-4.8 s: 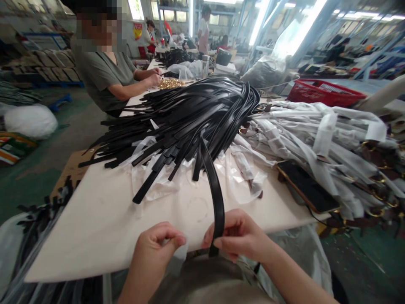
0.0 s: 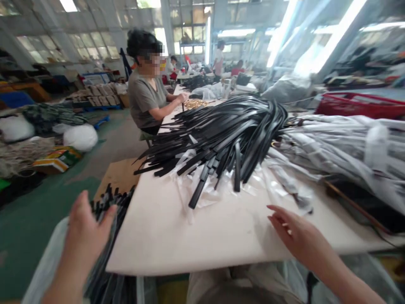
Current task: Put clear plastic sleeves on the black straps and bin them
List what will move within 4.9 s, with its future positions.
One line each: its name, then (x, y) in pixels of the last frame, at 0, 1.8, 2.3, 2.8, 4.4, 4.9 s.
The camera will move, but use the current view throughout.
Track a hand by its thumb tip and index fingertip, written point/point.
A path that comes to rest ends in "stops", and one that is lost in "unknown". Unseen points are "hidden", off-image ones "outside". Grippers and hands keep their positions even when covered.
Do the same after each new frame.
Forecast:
black strap: (238, 160) (238, 160) (238, 160) (237, 154) (251, 205) (206, 214)

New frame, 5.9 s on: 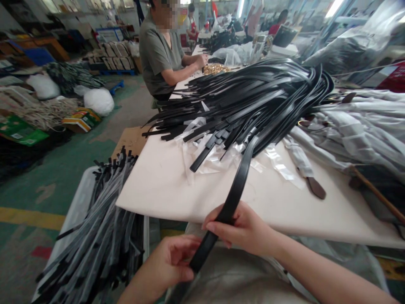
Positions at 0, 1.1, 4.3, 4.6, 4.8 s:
clear plastic sleeve: (182, 287) (201, 236) hidden hidden hidden
black strap: hidden hidden (289, 120) (284, 127) (281, 128)
left hand: (196, 283)/(205, 250) (204, 231)/(205, 234) unknown
right hand: (205, 228)/(205, 234) (218, 206)/(206, 208) (259, 142)/(258, 150) (263, 143)/(267, 145) (264, 140)/(264, 144)

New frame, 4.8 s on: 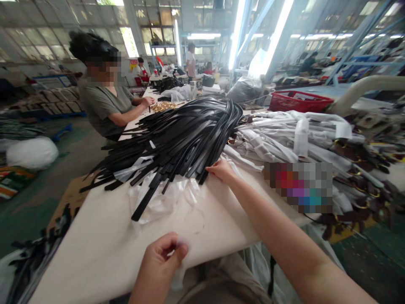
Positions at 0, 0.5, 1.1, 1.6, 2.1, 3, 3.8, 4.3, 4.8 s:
black strap: (215, 154) (243, 185) (232, 193) (204, 204) (190, 221) outside hidden hidden hidden
clear plastic sleeve: (179, 269) (183, 262) (191, 273) (167, 298) outside outside hidden hidden hidden
left hand: (193, 241)/(188, 254) (192, 258)/(183, 275) (193, 263)/(191, 285) unknown
right hand: (206, 166)/(208, 169) (213, 217)/(216, 222) (206, 261)/(211, 263) (175, 242)/(167, 247) (156, 253)/(149, 265) (23, 292)/(34, 299) (112, 263)/(114, 271) (218, 221)/(217, 220) (222, 199)/(221, 183)

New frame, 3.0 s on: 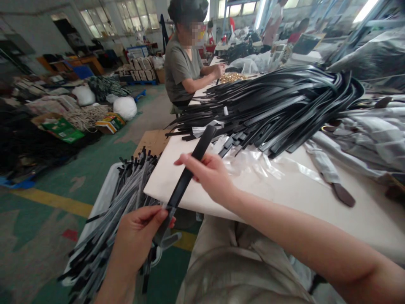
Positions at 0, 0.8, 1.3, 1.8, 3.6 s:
right hand: (178, 163)/(174, 173) (215, 176)/(209, 185) (297, 195)/(289, 195) (301, 179)/(303, 164) (319, 211)/(306, 218)

